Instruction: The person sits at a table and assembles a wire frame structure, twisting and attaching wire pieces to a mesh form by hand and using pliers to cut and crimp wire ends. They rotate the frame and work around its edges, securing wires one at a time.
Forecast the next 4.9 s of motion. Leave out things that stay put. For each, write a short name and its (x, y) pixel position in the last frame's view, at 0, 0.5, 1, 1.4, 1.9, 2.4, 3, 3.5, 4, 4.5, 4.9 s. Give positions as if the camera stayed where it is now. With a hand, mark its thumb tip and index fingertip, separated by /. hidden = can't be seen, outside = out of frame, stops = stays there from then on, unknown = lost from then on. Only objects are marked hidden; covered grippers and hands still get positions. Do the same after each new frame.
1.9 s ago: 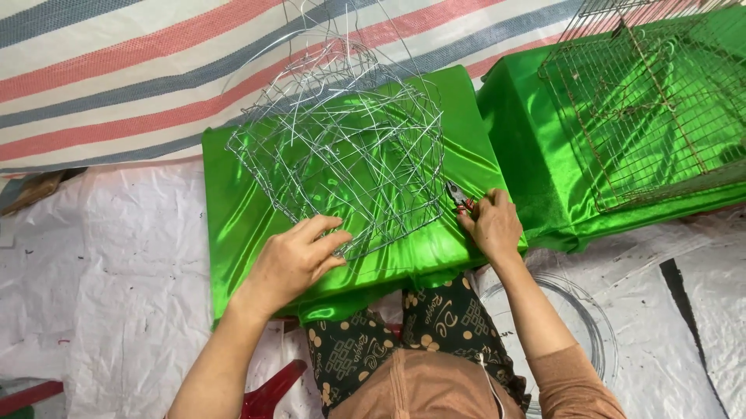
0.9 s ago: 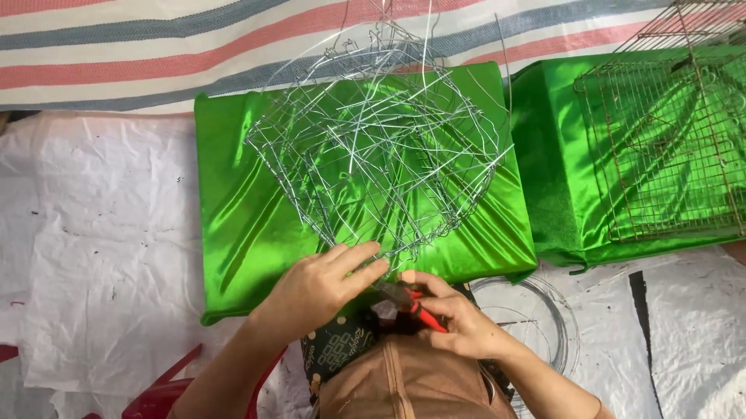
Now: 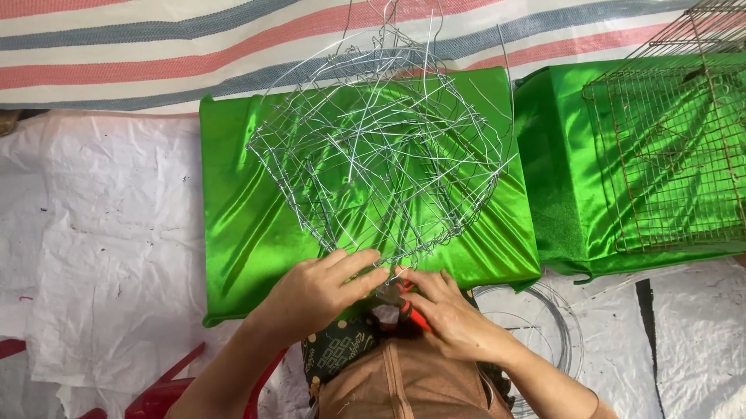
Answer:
silver wire mesh frame: (377, 157) (381, 157) (381, 156) (380, 157) (379, 162) (380, 162) (381, 156) (384, 160) (386, 166) (384, 175) (381, 172)
red-handled pliers: (403, 303) (407, 298) (408, 298) (434, 308) (411, 287) (442, 299) (440, 298) (507, 237) (472, 207) (474, 231) (474, 231)
left hand: (361, 290)/(381, 269) (359, 288)/(386, 274) (364, 289)/(385, 269) (368, 288)/(381, 267) (364, 281)/(378, 258) (352, 268)/(348, 221) (349, 266)/(346, 221) (292, 209)/(294, 191) (293, 181)/(300, 172) (306, 189)/(308, 176) (310, 193)/(310, 173)
right hand: (431, 327)/(398, 294) (417, 303)/(402, 294) (413, 310)/(400, 290) (451, 333)/(419, 308) (434, 316)/(415, 290) (461, 332)/(436, 313) (462, 334)/(435, 314) (483, 265)/(484, 245) (473, 224)/(483, 210) (366, 190)/(350, 191) (361, 189)/(347, 184)

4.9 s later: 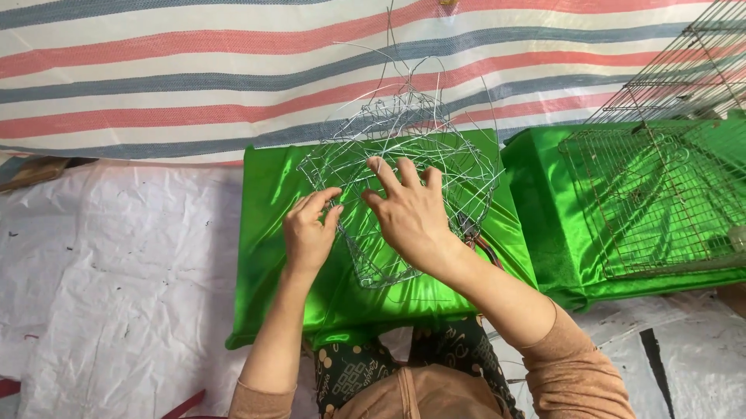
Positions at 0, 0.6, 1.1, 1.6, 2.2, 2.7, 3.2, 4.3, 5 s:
left hand: (339, 209)/(340, 190) (340, 207)/(339, 186) (341, 206)/(331, 180) (335, 204)/(330, 179) (340, 197)/(326, 184) (339, 197)/(321, 180) (329, 201)/(321, 182) (345, 266)/(351, 231) (349, 247)/(360, 228)
right hand: (384, 200)/(371, 199) (372, 200)/(360, 206) (377, 201)/(356, 209) (371, 203)/(355, 202) (363, 217)/(352, 205) (364, 221)/(349, 209) (363, 222)/(347, 207) (353, 215)/(346, 209) (371, 286)/(406, 263)

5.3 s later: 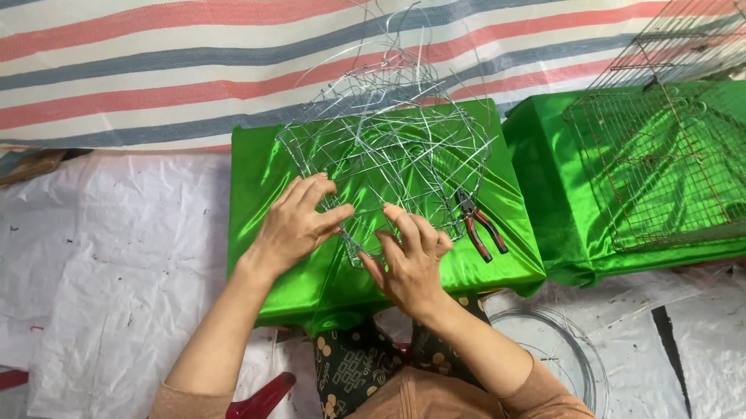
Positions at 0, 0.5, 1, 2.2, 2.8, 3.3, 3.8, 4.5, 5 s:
left hand: (343, 226)/(353, 205) (346, 221)/(359, 204) (369, 253)/(377, 233) (370, 257)/(356, 245) (368, 251)/(364, 245) (366, 261)/(361, 250) (363, 251)/(374, 238) (358, 248)/(363, 245) (372, 253)/(371, 241)
right hand: (354, 247)/(377, 234) (357, 244)/(377, 238) (393, 266)/(398, 251) (383, 265)/(374, 244) (399, 262)/(373, 241) (391, 271)/(374, 245) (384, 267)/(367, 247) (469, 225)/(478, 219) (470, 226)/(477, 229)

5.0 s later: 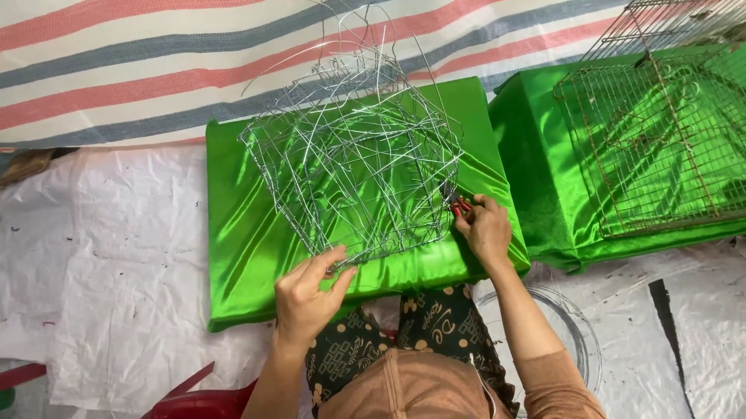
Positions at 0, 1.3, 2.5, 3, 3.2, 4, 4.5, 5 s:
red-handled pliers: (458, 205) (379, 284) (371, 268) (398, 278) (394, 278) (377, 275) (370, 272) (376, 272)
left hand: (347, 265)/(344, 254) (332, 267)/(338, 251) (339, 264)/(345, 251) (344, 265)/(345, 252) (343, 262)/(343, 250) (333, 265)/(337, 238) (338, 260)/(335, 239) (335, 267)/(340, 237)
right hand: (459, 220)/(468, 222) (411, 336)/(412, 330) (412, 301)/(414, 305) (444, 324)/(429, 309) (443, 322)/(421, 305) (430, 315)/(411, 299) (419, 311)/(411, 299) (421, 309)/(414, 297)

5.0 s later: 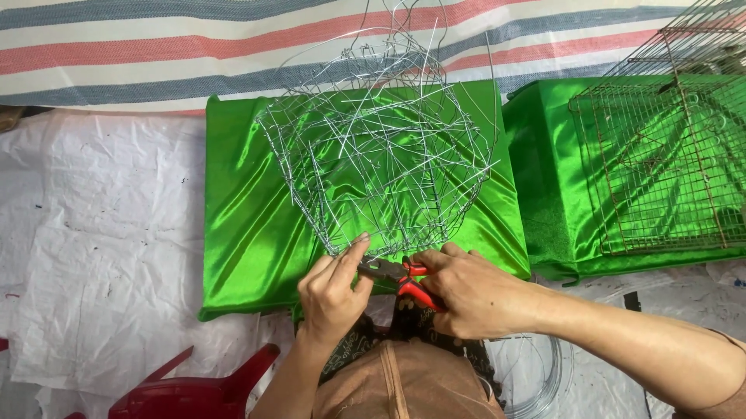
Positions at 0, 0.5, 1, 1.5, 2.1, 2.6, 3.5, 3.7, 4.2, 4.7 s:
red-handled pliers: (404, 277) (408, 292) (409, 295) (400, 251) (392, 246) (392, 247) (381, 250) (380, 249) (388, 249) (415, 285)
left hand: (353, 266)/(364, 237) (350, 259)/(358, 238) (355, 261)/(361, 256) (349, 257)/(357, 245) (348, 257)/(353, 241) (351, 258)/(354, 242) (360, 250)/(358, 238) (361, 248)/(359, 239) (348, 257)/(356, 239) (351, 258)/(355, 244)
right hand: (443, 315)/(433, 302) (443, 338)/(418, 334) (441, 338)/(422, 332) (457, 245)/(412, 227) (443, 244)/(407, 234) (441, 249)/(401, 232) (424, 219)/(424, 213) (422, 217)/(405, 206) (437, 230)/(427, 213) (442, 323)/(418, 310)

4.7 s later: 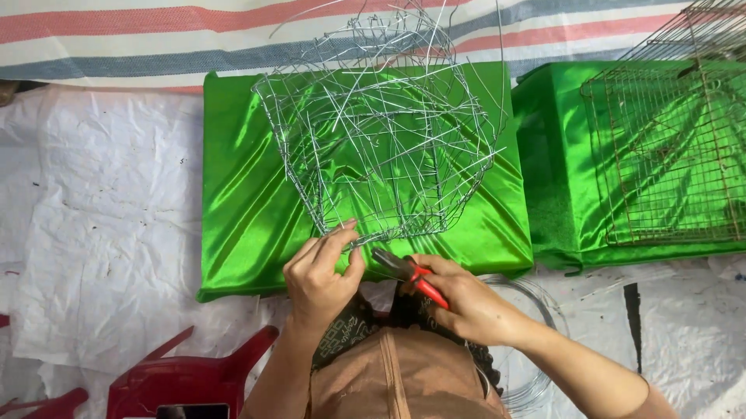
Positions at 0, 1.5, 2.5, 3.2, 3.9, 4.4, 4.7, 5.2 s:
red-handled pliers: (413, 274) (394, 265) (393, 270) (390, 276) (391, 272) (389, 275) (390, 278) (387, 272)
left hand: (347, 245)/(352, 230) (359, 245)/(356, 240) (345, 252)/(350, 228) (353, 252)/(346, 223) (353, 250)/(351, 238) (355, 248)/(350, 241) (353, 249)/(346, 242) (355, 253)/(346, 248)
right hand: (439, 313)/(415, 299) (426, 313)/(417, 292) (427, 295)/(420, 299) (414, 302)/(422, 302) (427, 322)/(418, 309) (429, 313)/(406, 309) (439, 334)/(429, 317) (456, 326)/(396, 294)

